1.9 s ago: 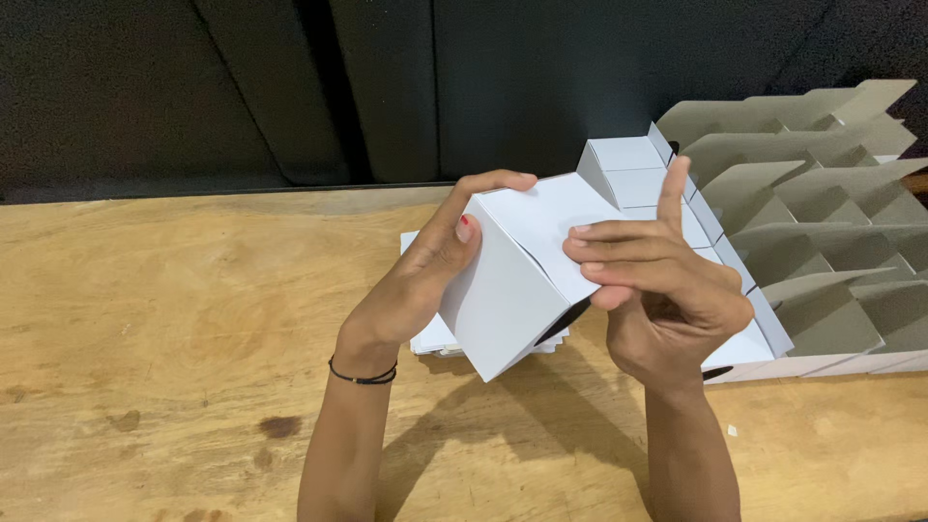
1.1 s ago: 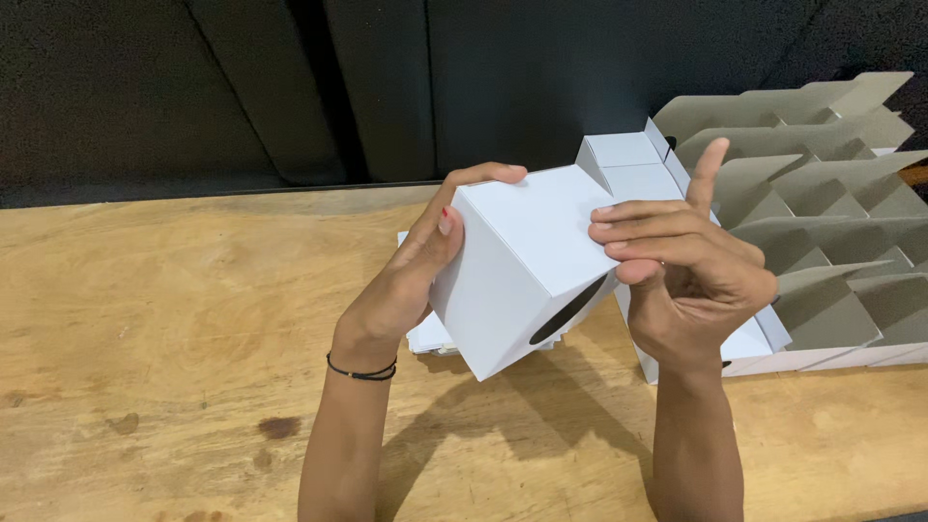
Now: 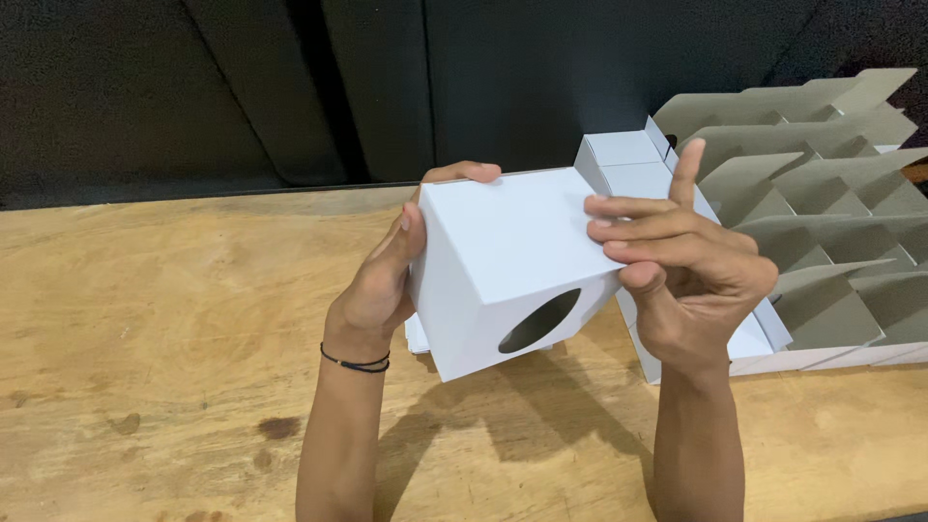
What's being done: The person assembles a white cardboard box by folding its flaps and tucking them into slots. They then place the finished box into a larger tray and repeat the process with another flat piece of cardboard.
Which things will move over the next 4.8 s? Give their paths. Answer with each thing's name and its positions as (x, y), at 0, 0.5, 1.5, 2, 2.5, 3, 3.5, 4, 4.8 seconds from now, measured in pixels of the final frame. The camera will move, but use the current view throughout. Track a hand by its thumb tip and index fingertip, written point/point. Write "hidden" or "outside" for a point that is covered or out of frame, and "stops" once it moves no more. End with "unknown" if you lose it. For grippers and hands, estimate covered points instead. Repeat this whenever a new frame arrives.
white cardboard box with oval window: (515, 268) (503, 277) (603, 244) (546, 201) (519, 175) (539, 154) (554, 164) (555, 174) (543, 170)
left hand: (414, 206)/(490, 178) (395, 182)/(482, 169) (470, 340)/(428, 120) (511, 297)/(447, 132) (475, 246)/(427, 121) (519, 228)/(465, 155) (514, 232)/(502, 185) (530, 237)/(502, 181) (529, 252)/(482, 158)
right hand: (623, 267)/(610, 258) (624, 242)/(606, 244) (625, 316)/(708, 167) (614, 297)/(655, 128) (618, 257)/(616, 203) (551, 266)/(553, 230) (577, 234)/(553, 247) (589, 239)/(566, 259) (565, 226)/(559, 250)

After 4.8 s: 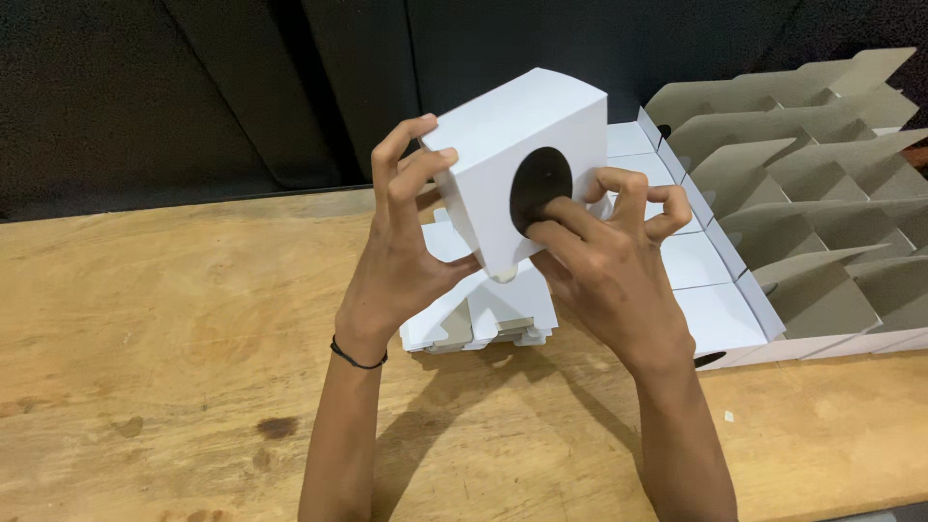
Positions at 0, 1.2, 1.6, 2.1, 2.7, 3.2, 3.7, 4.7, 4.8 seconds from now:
white cardboard box with oval window: (519, 168) (554, 200) (586, 160) (570, 174) (563, 200) (564, 202) (569, 200) (560, 184) (558, 181)
left hand: (509, 250)/(453, 158) (502, 258)/(525, 184) (522, 246)/(507, 192) (502, 280)/(494, 232) (503, 279)/(495, 231) (501, 278)/(495, 230) (503, 280)/(498, 227) (535, 257)/(512, 220) (536, 256)/(513, 220)
right hand: (546, 223)/(539, 248) (588, 196)/(578, 184) (611, 154)/(603, 147) (585, 167)/(580, 163) (569, 204)/(562, 200) (573, 218)/(567, 208) (537, 242)/(552, 197) (536, 227)/(546, 179) (536, 221)/(545, 172)

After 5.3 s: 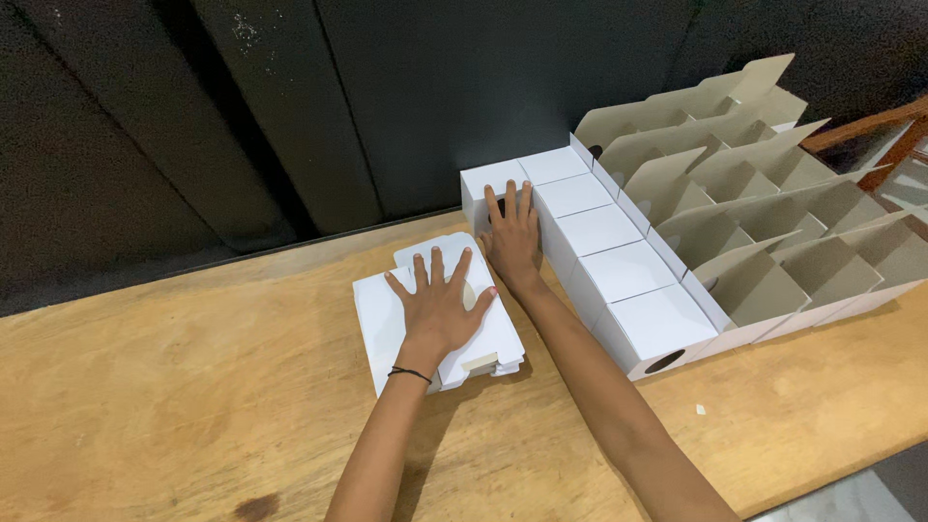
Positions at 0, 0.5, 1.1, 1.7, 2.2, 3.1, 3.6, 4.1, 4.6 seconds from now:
white cardboard box with oval window: (496, 196) (498, 199) (473, 201) stops
white cardboard box blank: (438, 313) (438, 313) (438, 313) (440, 312) (456, 281) (439, 194) (435, 214) (455, 224) (477, 217)
left hand: (493, 286)/(467, 254) (493, 285)/(466, 254) (480, 281)/(462, 254) (413, 256)/(423, 249) (408, 251)/(392, 239) (406, 224)/(409, 251) (430, 232)/(446, 244) (453, 269)/(454, 193) (472, 353)/(421, 185)
right hand: (484, 233)/(487, 186) (486, 235)/(488, 187) (469, 255)/(473, 247) (479, 267)/(486, 270) (511, 228)/(504, 247) (452, 234)/(466, 195) (442, 247)/(457, 201) (432, 308)/(470, 229) (435, 329)/(474, 242)

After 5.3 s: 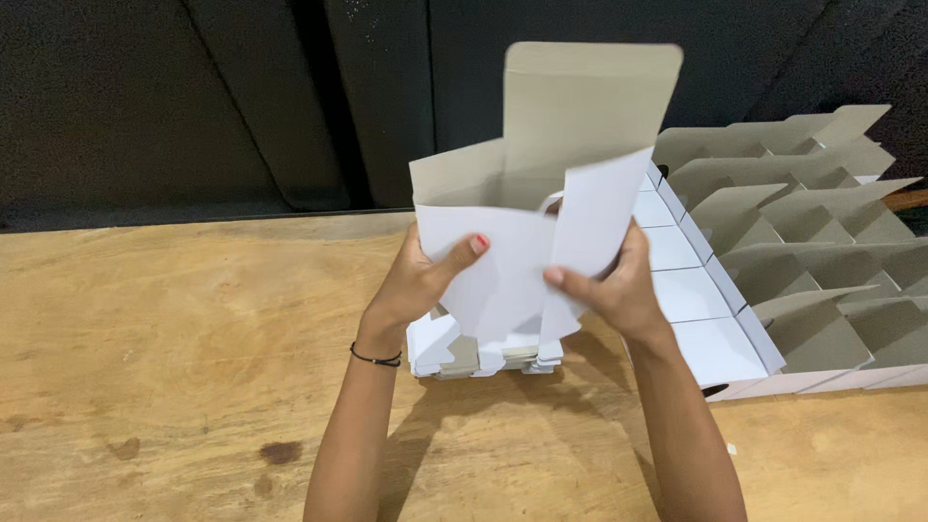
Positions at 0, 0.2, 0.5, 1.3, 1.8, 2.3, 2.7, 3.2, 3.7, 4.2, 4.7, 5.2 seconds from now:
white cardboard box blank: (534, 225) (535, 226) (535, 223) (535, 230) (534, 187) (544, 168) (518, 191) (528, 235) (539, 256) (504, 279) (536, 247) (561, 208)
left hand: (500, 238)/(495, 233) (491, 224)/(498, 243) (444, 208)/(449, 232) (409, 194)/(433, 231) (425, 200)/(438, 242) (428, 203)/(445, 241) (521, 228)/(418, 147) (484, 216)/(468, 196) (510, 215)/(509, 197) (483, 215)/(491, 223) (453, 204)/(463, 183) (512, 280)/(536, 199)
right hand: (536, 281)/(564, 214) (545, 247)/(584, 235) (586, 202)/(589, 230) (647, 218)/(611, 246) (637, 209)/(607, 251) (650, 201)/(604, 211) (597, 244)/(565, 210) (594, 306)/(584, 199) (588, 348)/(556, 251) (567, 365)/(538, 284) (582, 264)/(582, 210) (629, 203)/(629, 191)

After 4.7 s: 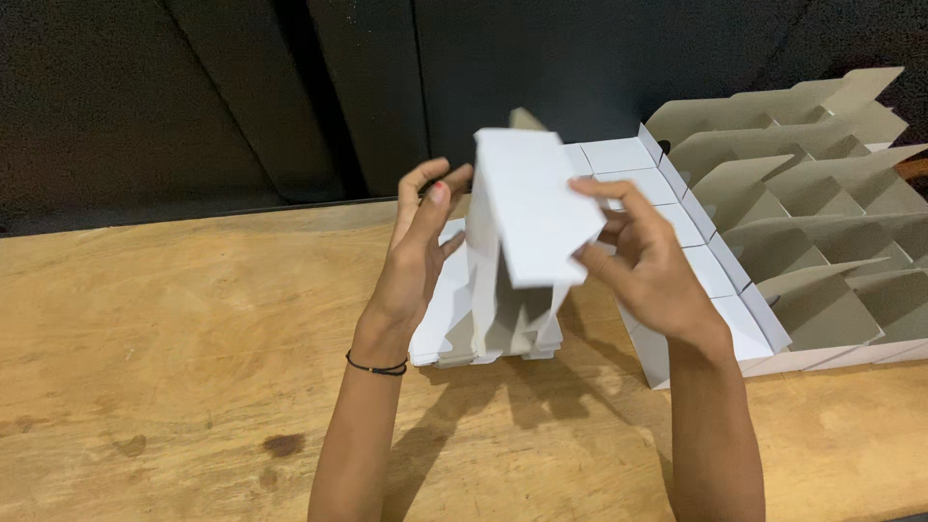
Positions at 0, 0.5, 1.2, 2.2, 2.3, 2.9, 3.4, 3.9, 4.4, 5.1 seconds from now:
white cardboard box blank: (525, 232) (549, 190) (530, 215) (565, 219) (568, 218) (585, 232) (575, 231) (571, 228) (563, 230) (563, 220)
left hand: (436, 190)/(448, 168) (498, 267)/(519, 182) (493, 240)/(464, 191) (529, 258)/(512, 194) (535, 265)/(523, 198) (555, 276)/(562, 260) (547, 269)/(563, 278) (542, 259)/(551, 269) (537, 249)/(545, 266) (519, 246)/(538, 254)
right hand: (574, 247)/(572, 191) (621, 182)/(622, 169) (570, 220)/(574, 205) (571, 250)/(569, 225) (586, 251)/(581, 230) (581, 267)/(574, 259) (572, 270)/(562, 267) (577, 262)/(569, 243) (584, 253)/(576, 250) (606, 242)/(596, 256)

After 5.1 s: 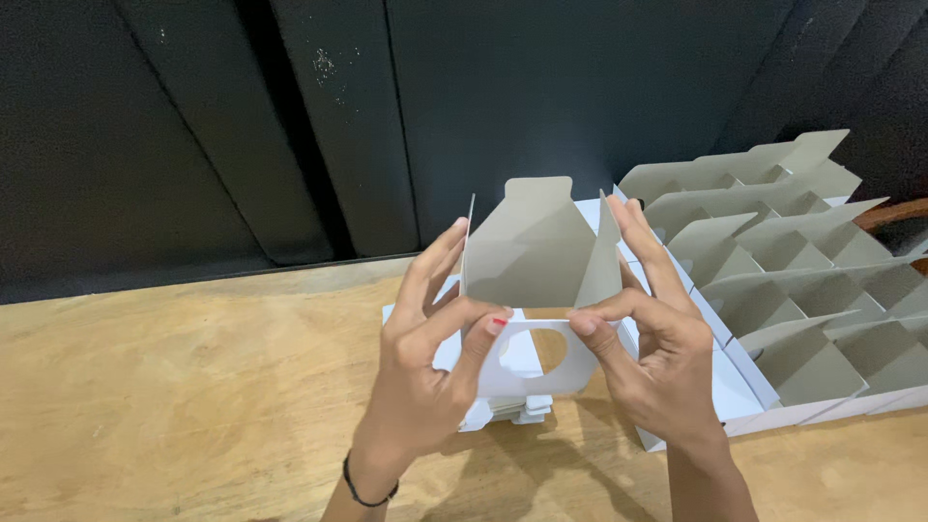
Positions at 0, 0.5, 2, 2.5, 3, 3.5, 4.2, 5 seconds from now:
white cardboard box blank: (536, 290) (530, 283) (530, 289) (537, 308) (548, 307) (555, 304) (550, 313) (558, 322)
left hand: (495, 317)/(514, 322) (485, 314)/(481, 321) (514, 328)/(517, 331) (535, 355)/(508, 295) (517, 365)/(446, 237) (539, 391)/(533, 318) (538, 421)/(522, 331) (507, 314)/(491, 246)
right hand: (578, 311)/(571, 323) (587, 303)/(579, 313) (546, 329)/(538, 338) (558, 334)/(546, 335) (560, 320)/(562, 325) (570, 339)/(572, 334) (577, 318)/(572, 267) (598, 334)/(616, 282)

